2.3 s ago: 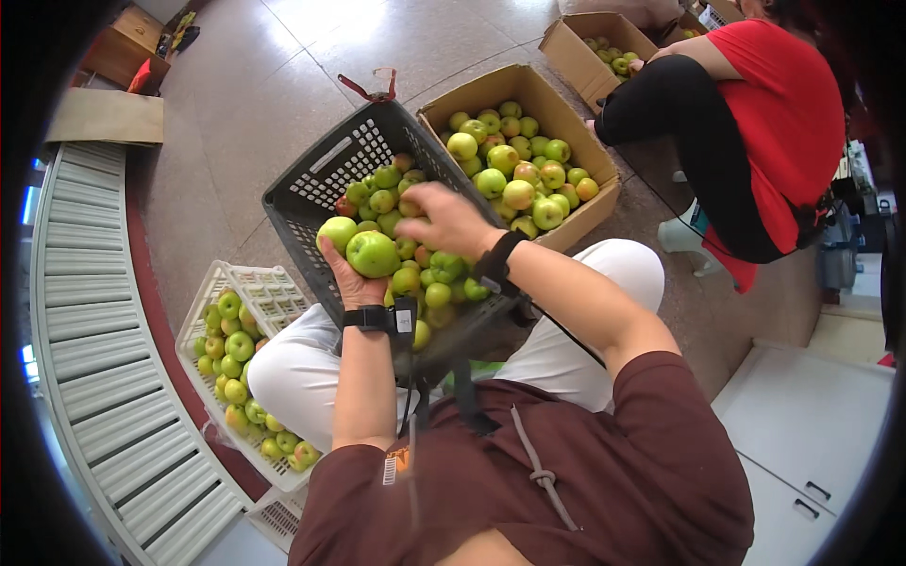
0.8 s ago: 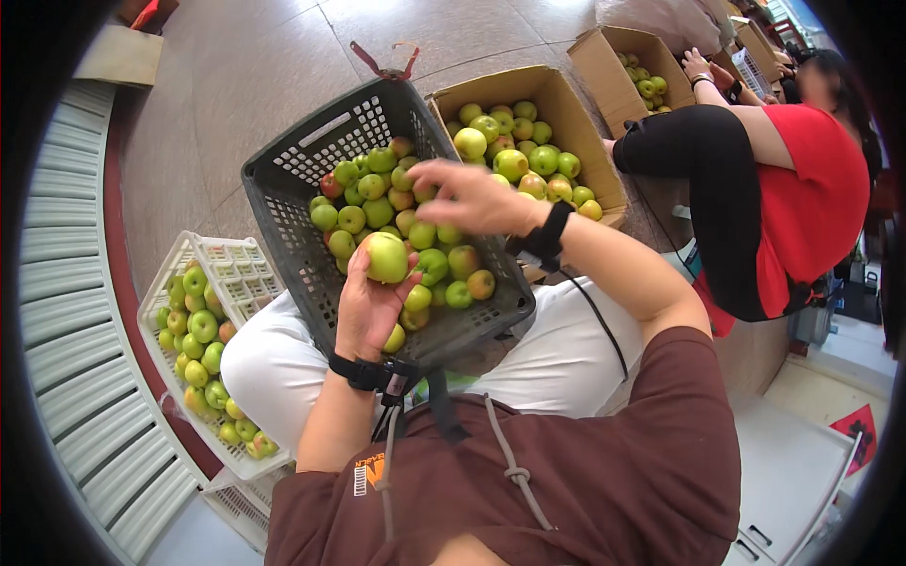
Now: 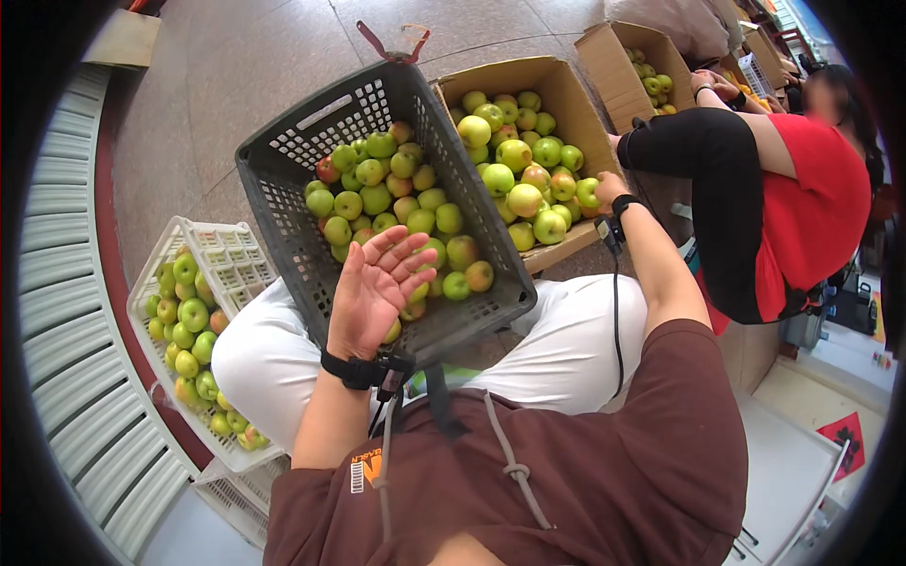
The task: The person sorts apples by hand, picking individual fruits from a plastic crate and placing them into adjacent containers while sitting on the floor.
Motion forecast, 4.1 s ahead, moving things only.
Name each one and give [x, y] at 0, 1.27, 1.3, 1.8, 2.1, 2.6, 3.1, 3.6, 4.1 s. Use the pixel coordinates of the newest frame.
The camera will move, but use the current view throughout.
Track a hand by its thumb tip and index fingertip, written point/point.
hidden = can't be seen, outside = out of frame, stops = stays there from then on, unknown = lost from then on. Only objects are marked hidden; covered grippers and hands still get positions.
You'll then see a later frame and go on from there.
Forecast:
yellow-green apple with red blush: hidden hidden hidden hidden hidden hidden [435, 251] [528, 177] [587, 200]
left hand: [356, 232]/[409, 221] [334, 192]/[338, 189] [351, 194]/[353, 191] [419, 285]/[411, 274] [402, 293]/[398, 287] [400, 322]/[393, 309] [433, 248]/[434, 228] [432, 202]/[447, 196] [425, 286]/[418, 256]
right hand: [605, 187]/[603, 170] [487, 205]/[500, 202] [488, 206]/[501, 203] [487, 207]/[501, 206] [486, 209]/[499, 207] [490, 209]/[502, 206] [482, 205]/[498, 198] [506, 168]/[517, 154] [583, 186]/[600, 184]

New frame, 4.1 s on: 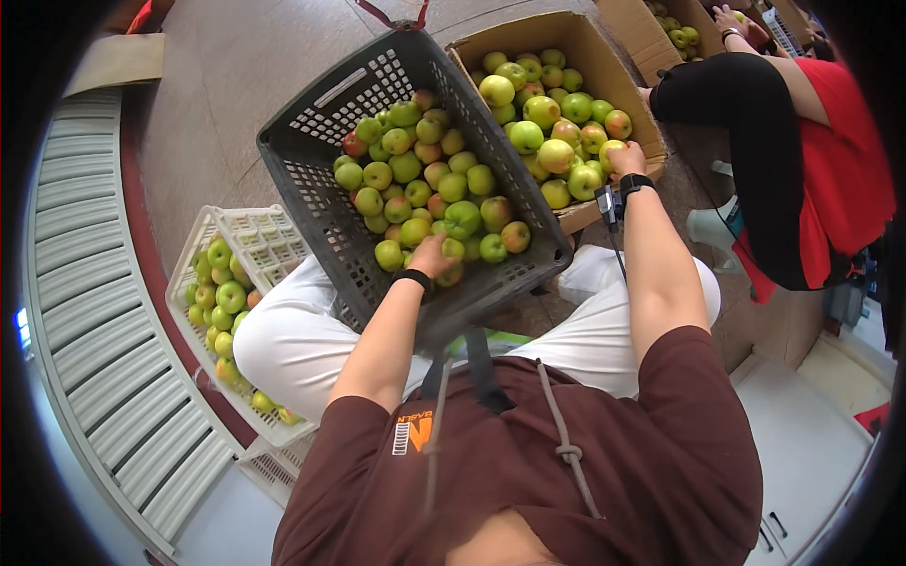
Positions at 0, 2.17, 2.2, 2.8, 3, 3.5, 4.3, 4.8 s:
large light green apple: hidden [428, 215] [428, 215] [393, 162] [390, 143] [285, 138] [318, 143] [524, 65]
yellowish apple: hidden hidden hidden [424, 172] [430, 153] [581, 85] hidden hidden
left hand: [456, 256]/[446, 227] [432, 205]/[430, 209] [430, 205]/[428, 209] [375, 157]/[398, 146] [357, 141]/[388, 117] [268, 131]/[301, 108] [304, 125]/[319, 115] [296, 95]/[355, 94]
right hand: [606, 140]/[624, 138] [507, 162]/[524, 162] [507, 161]/[524, 162] [494, 140]/[517, 128] [435, 115]/[439, 115] [562, 73]/[584, 75] [507, 38]/[505, 33] [505, 66]/[520, 54]

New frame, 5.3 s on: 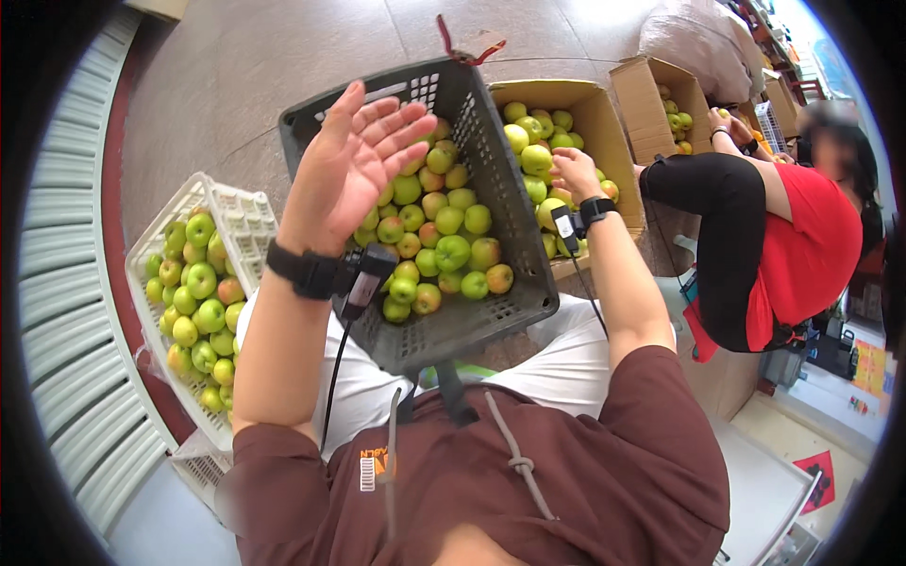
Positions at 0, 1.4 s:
left hand: [361, 79]/[404, 97] [260, 102]/[285, 100]
right hand: [557, 156]/[555, 149] [389, 292]/[390, 261]

